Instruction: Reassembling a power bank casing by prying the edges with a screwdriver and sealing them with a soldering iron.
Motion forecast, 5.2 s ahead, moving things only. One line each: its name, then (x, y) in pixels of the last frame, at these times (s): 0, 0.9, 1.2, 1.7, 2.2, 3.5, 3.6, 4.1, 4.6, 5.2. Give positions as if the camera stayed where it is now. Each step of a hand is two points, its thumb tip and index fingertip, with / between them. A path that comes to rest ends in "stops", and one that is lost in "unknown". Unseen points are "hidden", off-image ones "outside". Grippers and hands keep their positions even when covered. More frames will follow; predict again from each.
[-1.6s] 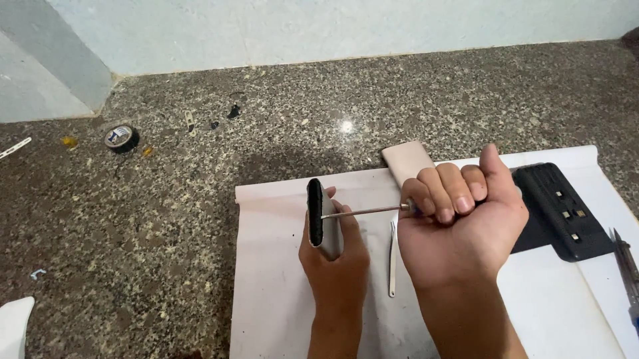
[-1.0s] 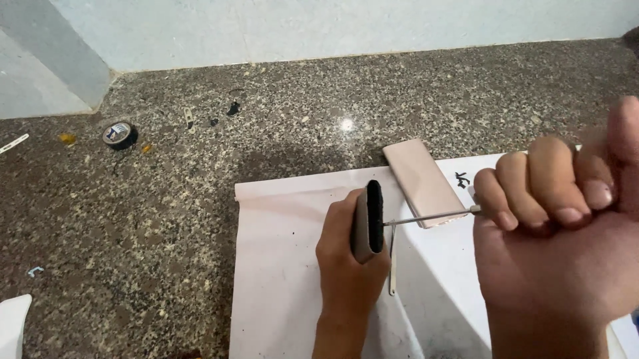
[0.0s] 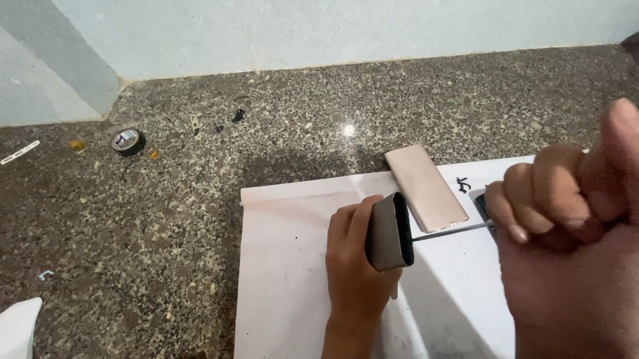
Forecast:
silver-gray power bank: (385, 233) (361, 227) (368, 228) (370, 229) (333, 226) (332, 227) (334, 227) (340, 236) (340, 236) (314, 227)
blue-handled screwdriver: (501, 221) outside (611, 210) (583, 224) (460, 201) (461, 230) (458, 233) (465, 237) (453, 235) (433, 217)
left hand: (381, 260)/(377, 199) (358, 248)/(361, 193) (369, 243)/(366, 193) (371, 242)/(368, 196) (325, 234)/(327, 196) (328, 242)/(326, 198) (331, 241)/(328, 199) (331, 235)/(354, 204) (333, 239)/(347, 203) (320, 220)/(303, 192)
right hand: (609, 114)/(609, 214) outside/(626, 193) outside outside/(638, 202) (529, 139)/(518, 180) (519, 194)/(511, 233) (516, 194)/(507, 233) (512, 197)/(506, 236) (503, 190)/(478, 230) (435, 208)/(429, 226)

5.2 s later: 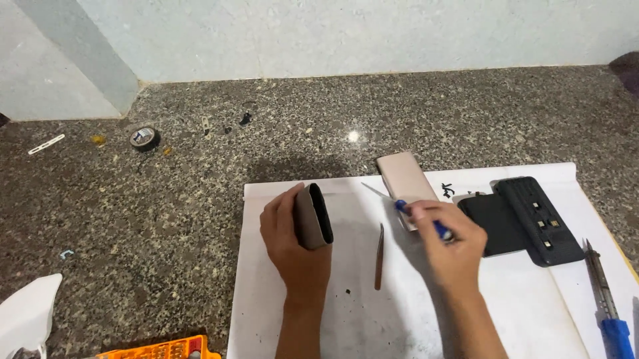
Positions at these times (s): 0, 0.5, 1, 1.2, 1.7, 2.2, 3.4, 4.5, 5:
silver-gray power bank: (309, 218) (301, 218) (328, 222) (331, 222) (327, 221) (313, 218) (327, 218) (337, 214) (342, 228)
blue-handled screwdriver: (407, 210) (389, 222) (381, 228) stops
metal tweezers: (379, 257) (379, 257) (360, 246) (355, 253) (377, 227) (365, 234) (359, 261) stops
blue-handled soldering iron: (612, 321) (612, 321) (612, 321) (612, 321) (612, 321) (612, 321) (612, 335) hidden (521, 193)
left hand: (314, 213)/(299, 187) (308, 202)/(294, 188) (329, 220)/(322, 188) (331, 225)/(325, 188) (331, 213)/(316, 189) (354, 209)/(282, 205) (346, 208)/(324, 209) (332, 205)/(337, 188) (351, 217)/(356, 196)
right hand: (417, 207)/(412, 222) (381, 230)/(392, 246) (367, 266)/(369, 255) (364, 259)/(360, 253) (385, 235)/(381, 229) (369, 243)/(367, 232) (609, 357)/(634, 358) unknown

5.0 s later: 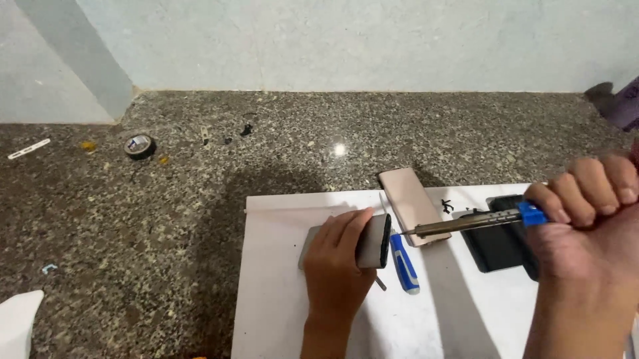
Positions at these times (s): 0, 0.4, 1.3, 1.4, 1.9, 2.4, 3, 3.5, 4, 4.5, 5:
silver-gray power bank: (355, 243) (357, 242) (357, 241) (358, 239) (360, 233) (362, 232) (362, 232) (361, 230) (361, 232) (361, 232) (342, 244)
blue-handled soldering iron: (534, 212) (511, 210) (487, 209) (490, 208) (489, 203) (485, 202) (485, 204) (484, 203) (483, 203) (486, 202) (468, 232)
left hand: (364, 232)/(371, 211) (370, 228)/(368, 211) (366, 238)/(360, 207) (366, 243)/(358, 205) (366, 244)/(358, 202) (366, 246)/(362, 202) (366, 249)/(360, 202) (365, 248)/(360, 203) (366, 246)/(361, 203) (357, 251)/(362, 205) (356, 251)/(363, 212)
right hand: (638, 147)/(625, 203) (605, 132)/(595, 196) (573, 130)/(565, 188) (571, 132)/(567, 187) (568, 136)/(561, 186) (562, 138)/(559, 189) (564, 136)/(558, 195) (562, 137)/(556, 189) (558, 137)/(555, 191) (557, 141)/(555, 187) (525, 196)/(521, 231)

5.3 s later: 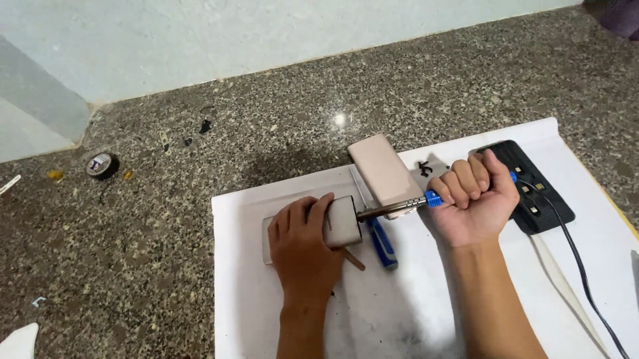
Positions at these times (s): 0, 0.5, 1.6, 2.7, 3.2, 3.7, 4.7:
left hand: (354, 245)/(329, 196) (344, 249)/(328, 196) (349, 246)/(329, 198) (349, 249)/(328, 198) (346, 244)/(329, 198) (345, 250)/(328, 198) (332, 246)/(331, 202)

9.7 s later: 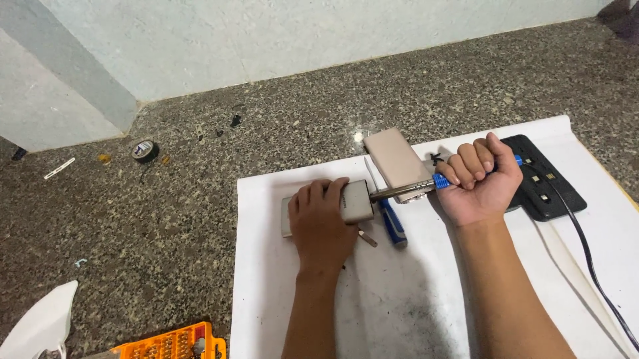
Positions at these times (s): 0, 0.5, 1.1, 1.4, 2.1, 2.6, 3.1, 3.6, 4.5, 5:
left hand: (346, 223)/(344, 182) (346, 225)/(344, 182) (350, 221)/(344, 180) (354, 218)/(343, 180) (358, 223)/(343, 179) (361, 224)/(342, 180) (358, 223)/(342, 180) (354, 225)/(342, 180) (366, 219)/(343, 179) (356, 222)/(343, 180)

